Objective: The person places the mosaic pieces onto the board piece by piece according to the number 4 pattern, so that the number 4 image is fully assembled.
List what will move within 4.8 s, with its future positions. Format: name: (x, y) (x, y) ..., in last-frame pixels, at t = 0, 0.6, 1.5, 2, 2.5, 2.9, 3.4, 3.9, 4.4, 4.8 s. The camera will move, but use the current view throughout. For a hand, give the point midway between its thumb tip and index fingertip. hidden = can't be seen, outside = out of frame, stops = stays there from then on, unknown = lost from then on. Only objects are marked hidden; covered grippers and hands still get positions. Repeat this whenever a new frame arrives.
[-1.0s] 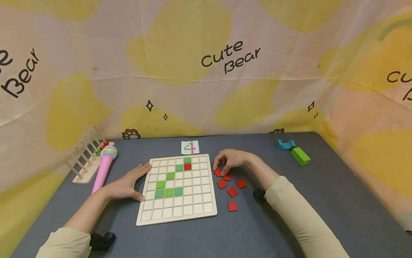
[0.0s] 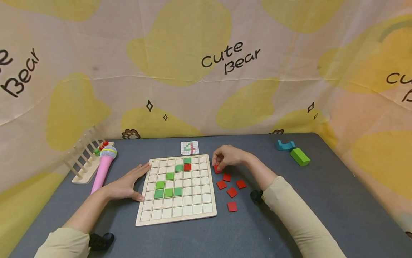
red square mosaic tile: (218, 169) (203, 164) (187, 169) (187, 174) stops
right hand: (213, 168) (198, 163) (184, 167) (185, 172) (184, 173) (185, 172) (196, 166) (215, 166) (222, 171) (224, 176)

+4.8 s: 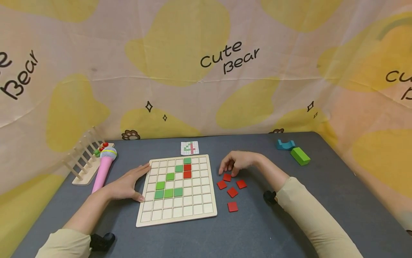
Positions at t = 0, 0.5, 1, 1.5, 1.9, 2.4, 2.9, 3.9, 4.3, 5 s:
red square mosaic tile: (227, 177) (227, 177) (225, 176) (224, 171) (216, 169) (203, 171) (190, 175) (188, 182) stops
right hand: (225, 175) (225, 178) (224, 177) (221, 171) (213, 168) (199, 169) (188, 172) (186, 180) (187, 181) (208, 171)

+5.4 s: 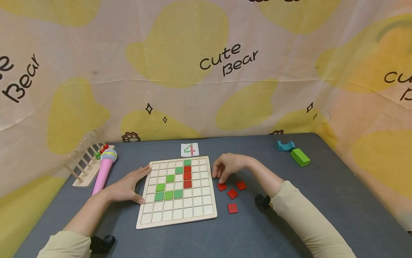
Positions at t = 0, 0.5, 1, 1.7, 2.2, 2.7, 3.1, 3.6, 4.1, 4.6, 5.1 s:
red square mosaic tile: (222, 187) (222, 187) (221, 186) (221, 185) (218, 181) (205, 178) (193, 184) (189, 190) (188, 193) stops
right hand: (215, 181) (217, 185) (217, 186) (219, 186) (214, 180) (202, 177) (191, 182) (185, 187) (185, 190) (185, 191) (186, 185)

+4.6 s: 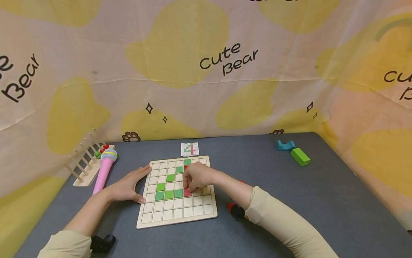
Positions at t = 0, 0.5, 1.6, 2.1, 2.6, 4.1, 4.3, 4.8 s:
red square mosaic tile: (241, 185) (241, 185) (241, 185) (241, 185) (241, 184) (230, 177) (224, 177) (207, 183)
right hand: (185, 190) (186, 185) (229, 178) (237, 183) (237, 186) (227, 176) (221, 175) (204, 181)

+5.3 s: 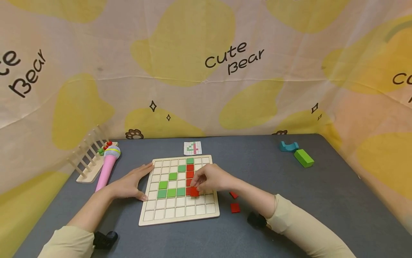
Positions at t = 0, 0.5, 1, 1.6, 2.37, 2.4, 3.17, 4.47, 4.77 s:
red square mosaic tile: (194, 192) (191, 198) stops
right hand: (193, 189) (190, 195) (190, 196) (190, 197) (192, 191) (193, 190) (218, 178) (232, 195) (231, 195)

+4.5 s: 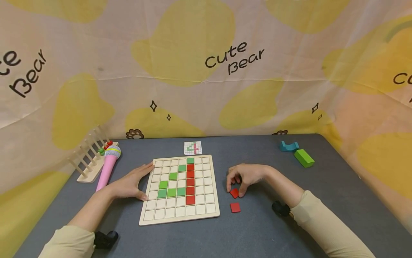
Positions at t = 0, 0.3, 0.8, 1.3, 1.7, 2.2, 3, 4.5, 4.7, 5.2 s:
red square mosaic tile: (235, 193) (235, 193) (236, 188) (231, 184) (222, 184) (208, 187) (193, 204) (191, 210) stops
right hand: (232, 195) (231, 195) (232, 191) (228, 184) (219, 184) (205, 187) (190, 200) (191, 204) (196, 197) (217, 188)

